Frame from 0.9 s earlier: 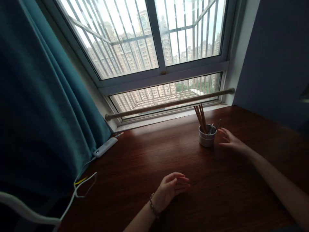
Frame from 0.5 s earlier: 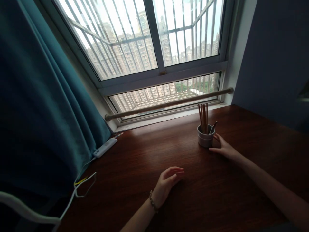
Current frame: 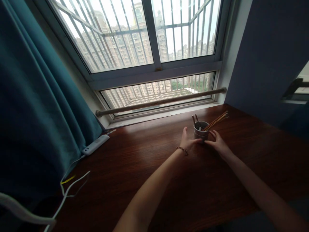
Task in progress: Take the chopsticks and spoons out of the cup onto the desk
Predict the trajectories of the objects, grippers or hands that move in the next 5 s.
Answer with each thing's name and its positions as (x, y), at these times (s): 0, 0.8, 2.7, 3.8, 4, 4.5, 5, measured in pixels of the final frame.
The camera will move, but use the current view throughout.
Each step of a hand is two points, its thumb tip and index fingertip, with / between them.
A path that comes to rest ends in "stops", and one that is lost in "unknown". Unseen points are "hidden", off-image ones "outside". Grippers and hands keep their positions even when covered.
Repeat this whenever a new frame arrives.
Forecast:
grey ribbed cup: (201, 132) (151, 133) (103, 148) stops
bunch of wooden chopsticks: (212, 123) (160, 120) (105, 139) (99, 130) (93, 131) (86, 137) (127, 157)
left hand: (202, 141)/(187, 128) (152, 133)/(141, 119) (104, 149)/(97, 148) (103, 131)/(100, 136) (101, 130)/(98, 135) (100, 135)/(98, 137) (129, 142)/(127, 145)
right hand: (205, 140)/(212, 130) (195, 144)/(194, 137) (106, 143)/(106, 134) (100, 142)/(96, 136) (99, 138)/(95, 133) (117, 115)/(117, 114) (130, 136)/(128, 136)

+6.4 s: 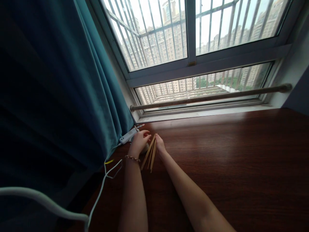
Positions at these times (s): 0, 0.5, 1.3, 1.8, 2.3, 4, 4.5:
metal spoon: hidden hidden hidden (144, 112) hidden (157, 152) (157, 152)
metal spoon: hidden hidden hidden (131, 136) (138, 144) (162, 152) (161, 153)
left hand: (150, 135)/(150, 134) (132, 142)/(130, 141) (132, 141)/(133, 142) (123, 132)/(123, 133) (123, 124)/(126, 127) (142, 136)/(141, 137) (142, 138)/(141, 138)
right hand: (155, 135)/(153, 135) (133, 138)/(133, 134) (134, 136)/(134, 135) (147, 117)/(142, 115) unknown

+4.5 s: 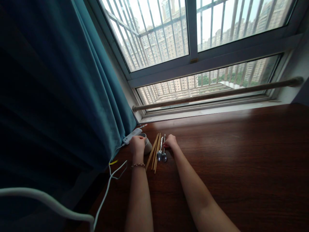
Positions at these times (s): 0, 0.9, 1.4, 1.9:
white soup spoon: hidden (153, 133) (168, 145) (169, 150)
left hand: (145, 138)/(144, 138) (145, 124)/(144, 123) (150, 124)/(144, 118) (161, 135)/(162, 138)
right hand: (164, 145)/(164, 143) (150, 132)/(151, 129) (162, 139)/(165, 138) (167, 144)/(169, 142)

